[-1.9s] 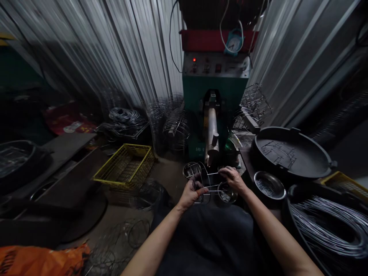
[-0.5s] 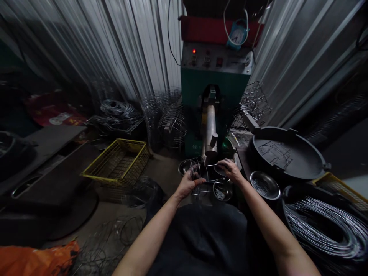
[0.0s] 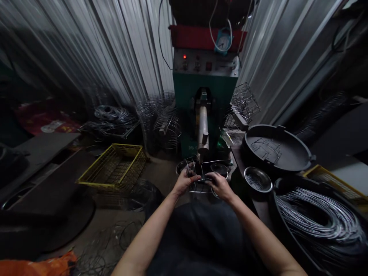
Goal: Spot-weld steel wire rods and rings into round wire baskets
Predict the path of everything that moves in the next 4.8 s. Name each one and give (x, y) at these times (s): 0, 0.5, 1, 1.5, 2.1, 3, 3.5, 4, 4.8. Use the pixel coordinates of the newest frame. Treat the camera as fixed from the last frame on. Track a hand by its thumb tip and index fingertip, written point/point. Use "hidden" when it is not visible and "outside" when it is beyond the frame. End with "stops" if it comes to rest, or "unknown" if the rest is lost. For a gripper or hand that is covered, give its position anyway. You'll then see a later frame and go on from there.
left hand: (201, 176)/(195, 163) (197, 170)/(196, 166) (196, 166)/(195, 165) (195, 167)/(195, 165) (195, 166)/(195, 164) (196, 162)/(195, 160) (195, 163)/(195, 161) (183, 194)/(185, 186) (164, 202)/(168, 203)
right hand: (208, 179)/(206, 175) (218, 170)/(215, 170) (216, 167)/(213, 167) (216, 167)/(213, 168) (216, 166)/(214, 166) (215, 163)/(213, 163) (217, 164)/(215, 162) (225, 188)/(222, 187) (230, 221)/(224, 218)

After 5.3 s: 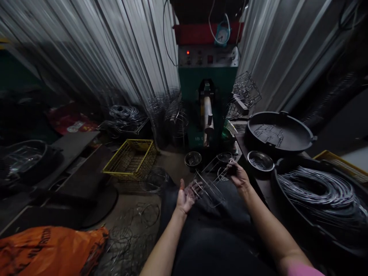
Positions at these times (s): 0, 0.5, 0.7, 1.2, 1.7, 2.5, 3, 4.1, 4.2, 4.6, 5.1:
left hand: (184, 178)/(197, 180) (212, 196)/(206, 183) (213, 196)/(206, 183) (214, 192)/(209, 182) (213, 171)/(208, 170) (211, 155)/(206, 157) (210, 151)/(205, 153) (207, 150)/(204, 151) (206, 150)/(204, 151) (204, 147)/(202, 149) (203, 146)/(201, 148)
right hand: (231, 160)/(232, 161) (232, 158)/(233, 162) (226, 166)/(226, 166) (219, 169)/(220, 168) (221, 155)/(221, 155) (215, 141)/(217, 143) (213, 138)/(215, 139) (216, 140)/(215, 139) (215, 140)/(214, 139) (213, 139)/(214, 139) (212, 138)/(214, 138)

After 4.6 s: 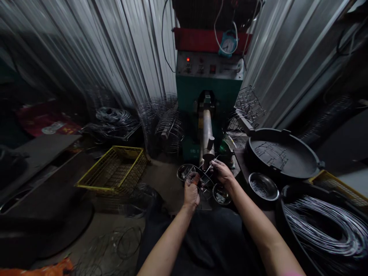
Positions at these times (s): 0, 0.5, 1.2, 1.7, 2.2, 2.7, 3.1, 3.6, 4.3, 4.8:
left hand: (199, 174)/(197, 175) (199, 171)/(196, 173) (199, 171)/(197, 172) (190, 202)/(187, 197) (165, 222)/(172, 214) (179, 201)/(191, 191) (181, 199)/(190, 193) (185, 196)/(188, 190) (189, 202)/(192, 200) (186, 205)/(190, 200)
right hand: (211, 162)/(212, 161) (210, 161)/(212, 160) (210, 160)/(211, 160) (214, 187)/(211, 182) (220, 201)/(221, 199) (186, 221)/(187, 217) (191, 218)/(187, 212) (202, 222)/(203, 199) (208, 200)/(206, 202) (204, 205)/(200, 202)

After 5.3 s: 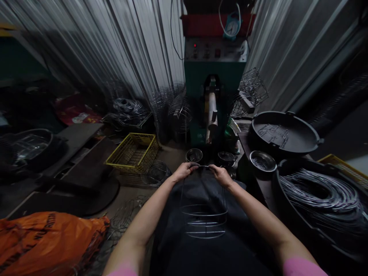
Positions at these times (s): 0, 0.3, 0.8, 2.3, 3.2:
left hand: (198, 167)/(200, 165) (200, 164)/(206, 159) (201, 149)/(207, 145) (202, 146)/(207, 144) (204, 153)/(206, 151)
right hand: (210, 169)/(207, 167) (217, 164)/(211, 158) (217, 148)/(214, 145) (220, 143)/(221, 150) (220, 158)/(218, 160)

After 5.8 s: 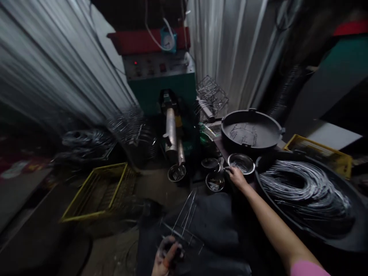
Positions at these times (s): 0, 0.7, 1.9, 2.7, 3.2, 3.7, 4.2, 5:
short steel wire piece: (227, 170) (182, 195) (184, 182) (183, 176) (182, 168) (182, 164) (183, 160) hidden
left hand: (176, 246)/(171, 240) (166, 241)/(164, 235) (171, 217)/(169, 214) (170, 206)/(169, 203) (169, 196)/(168, 194) (167, 189)/(166, 187) (166, 189)/(165, 188) (159, 193)/(166, 190)
right hand: (226, 172)/(223, 170) (182, 196)/(186, 200) (186, 181)/(186, 187) (185, 175)/(185, 180) (184, 168)/(184, 172) (182, 164)/(183, 168) (182, 159)/(184, 162) (193, 207)/(190, 208)

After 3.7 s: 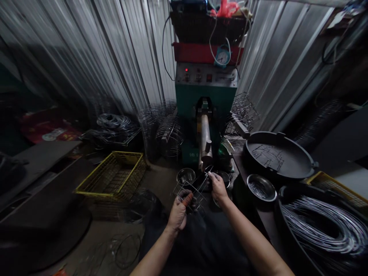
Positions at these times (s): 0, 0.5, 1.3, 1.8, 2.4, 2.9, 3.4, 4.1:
short steel wire piece: hidden hidden hidden hidden hidden hidden (212, 195) (207, 180)
left hand: (193, 194)/(190, 192) (192, 195)/(189, 192) (186, 196)/(189, 195) (205, 251)/(205, 236) (200, 217)/(191, 209) (191, 223)/(184, 215) (192, 230)/(185, 223) (191, 206)/(186, 202)
right hand: (208, 172)/(208, 177) (209, 168)/(209, 171) (215, 222)/(210, 221) (217, 196)/(213, 195) (258, 189)/(257, 189) (233, 219)/(235, 222) (214, 195)/(212, 200) (209, 180)/(209, 186)

